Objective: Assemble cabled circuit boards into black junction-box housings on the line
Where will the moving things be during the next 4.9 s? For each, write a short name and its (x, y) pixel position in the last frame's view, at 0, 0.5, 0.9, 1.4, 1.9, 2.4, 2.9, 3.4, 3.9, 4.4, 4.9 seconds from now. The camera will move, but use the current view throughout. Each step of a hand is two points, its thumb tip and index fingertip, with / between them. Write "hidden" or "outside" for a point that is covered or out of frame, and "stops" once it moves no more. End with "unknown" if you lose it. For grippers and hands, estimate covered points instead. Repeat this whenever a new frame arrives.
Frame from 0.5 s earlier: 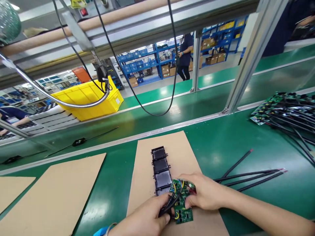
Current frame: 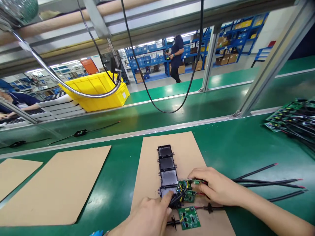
green circuit board with cables: (186, 186) (159, 155) (152, 146) (154, 148) (158, 150) (159, 150) (164, 151) (165, 155) (163, 153) (165, 149) (163, 150)
green circuit board with cables: (188, 195) (182, 184) stops
green circuit board with cables: (189, 199) (185, 193) stops
left hand: (168, 212)/(173, 193) (159, 168)/(162, 158) (162, 158)/(161, 156) (156, 165)/(162, 151) (162, 171)/(165, 158) (160, 171)/(165, 158) (156, 162)/(160, 167) (155, 169)/(161, 164) (155, 166)/(162, 165) (162, 169)/(173, 168) (164, 171)/(173, 166)
right hand: (196, 186)/(191, 187) (169, 166)/(178, 167) (170, 157)/(165, 155) (169, 160)/(166, 159) (173, 165)/(171, 164) (173, 163)/(169, 163) (173, 162)/(170, 164) (169, 164)/(170, 163) (164, 163)/(166, 156) (186, 161)/(186, 165) (187, 161)/(184, 166)

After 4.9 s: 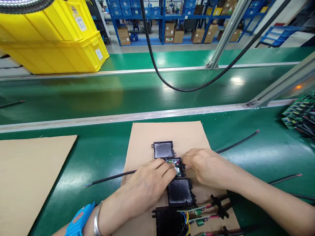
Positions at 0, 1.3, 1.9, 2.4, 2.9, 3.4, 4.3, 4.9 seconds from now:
green circuit board with cables: (175, 167) hidden (178, 175) (180, 169) (160, 96) stops
green circuit board with cables: (196, 210) (196, 210) (196, 210) (196, 210) (196, 210) (185, 186) (179, 189) (174, 188)
black junction-box housing: (175, 168) (187, 191) (173, 170) (177, 167) (160, 96) stops
left hand: (164, 180)/(177, 172) (147, 176)/(156, 175) (141, 167)/(146, 164) (140, 153)/(144, 152) (159, 128)/(160, 124) (181, 190)/(180, 193) (168, 199)/(174, 185) (168, 199)/(174, 179)
right hand: (196, 165)/(191, 171) (203, 168)/(196, 173) (207, 154)/(199, 155) (220, 146)/(209, 147) (196, 149)/(195, 148) (204, 182)/(197, 179) (186, 182)/(180, 183) (184, 185)/(184, 188)

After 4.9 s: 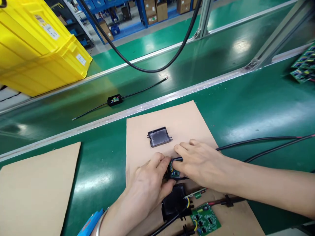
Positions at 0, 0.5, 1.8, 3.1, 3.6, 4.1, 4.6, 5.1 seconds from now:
green circuit board with cables: (175, 170) (175, 171) (172, 171) (179, 168) (178, 167) (181, 167) (181, 166) (185, 166)
black junction-box housing: (177, 172) (176, 170) (177, 174) (179, 168) (179, 168) (181, 168) (182, 166) (185, 167)
left hand: (169, 180)/(172, 163) (160, 179)/(164, 176) (161, 171)/(166, 176) (176, 186)/(185, 176) (174, 185)/(183, 179) (173, 186)/(186, 177) (172, 188)/(185, 175) (171, 186)/(187, 169)
right hand: (181, 166)/(182, 168) (180, 165)/(178, 169) (171, 166)/(167, 162) (204, 156)/(197, 159) (190, 155)/(197, 165) (191, 159)/(195, 163) (199, 158)/(194, 164) (194, 160)/(193, 161)

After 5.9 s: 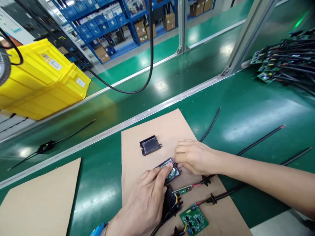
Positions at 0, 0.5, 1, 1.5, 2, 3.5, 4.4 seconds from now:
green circuit board with cables: (170, 171) (167, 172) (154, 150) (59, 139) stops
green circuit board with cables: (183, 191) (183, 191) (183, 191) (183, 191) (167, 178) (168, 194) (168, 197)
black junction-box housing: (170, 171) (167, 172) (154, 150) (59, 139) stops
left hand: (162, 189)/(172, 167) (149, 184)/(152, 165) (133, 171)/(135, 174) (124, 126)/(123, 122) (164, 200)/(164, 188) (161, 213)/(163, 189) (150, 208)/(158, 204)
right hand: (180, 162)/(182, 165) (186, 161)/(182, 158) (173, 125)/(173, 128) (165, 106)/(161, 103) (178, 175)/(175, 179) (173, 188)/(171, 195) (170, 188)/(165, 194)

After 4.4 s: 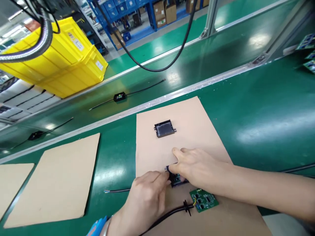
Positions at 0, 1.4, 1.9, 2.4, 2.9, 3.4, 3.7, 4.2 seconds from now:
green circuit board with cables: (177, 177) (179, 172) (182, 167) (179, 167) (178, 166) (177, 167) (178, 167) (175, 164)
black junction-box housing: (178, 177) (178, 173) (182, 168) (179, 168) (178, 167) (177, 168) (178, 168) (175, 165)
left hand: (163, 181)/(170, 179) (165, 190)/(173, 184) (179, 182)/(186, 174) (175, 180)/(182, 176) (172, 180)/(183, 173) (171, 179)/(182, 178) (180, 186)/(184, 179) (180, 192)/(189, 174)
right hand: (181, 168)/(176, 173) (190, 183)/(187, 164) (193, 177)/(183, 164) (203, 165)/(196, 171) (202, 165)/(196, 173) (200, 167)/(197, 173) (199, 166)/(197, 173) (198, 162)/(198, 172)

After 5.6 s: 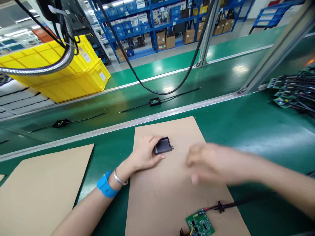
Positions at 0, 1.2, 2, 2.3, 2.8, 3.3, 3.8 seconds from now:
green circuit board with cables: (200, 224) (167, 169) (170, 175) (171, 178) (171, 180) (169, 181) (168, 181)
black junction-box housing: (162, 146) (168, 172) (171, 175) (172, 177) (171, 179) stops
left hand: (165, 156)/(164, 138) (164, 183)/(163, 162) (160, 178)/(158, 182) (164, 182)/(160, 191) (156, 183)/(166, 177) (159, 183)/(162, 189) (159, 185)/(162, 181)
right hand: (193, 171)/(191, 166) (174, 166)/(169, 167) (178, 170)/(174, 174) (176, 171)/(174, 175) (172, 172)/(172, 176) stops

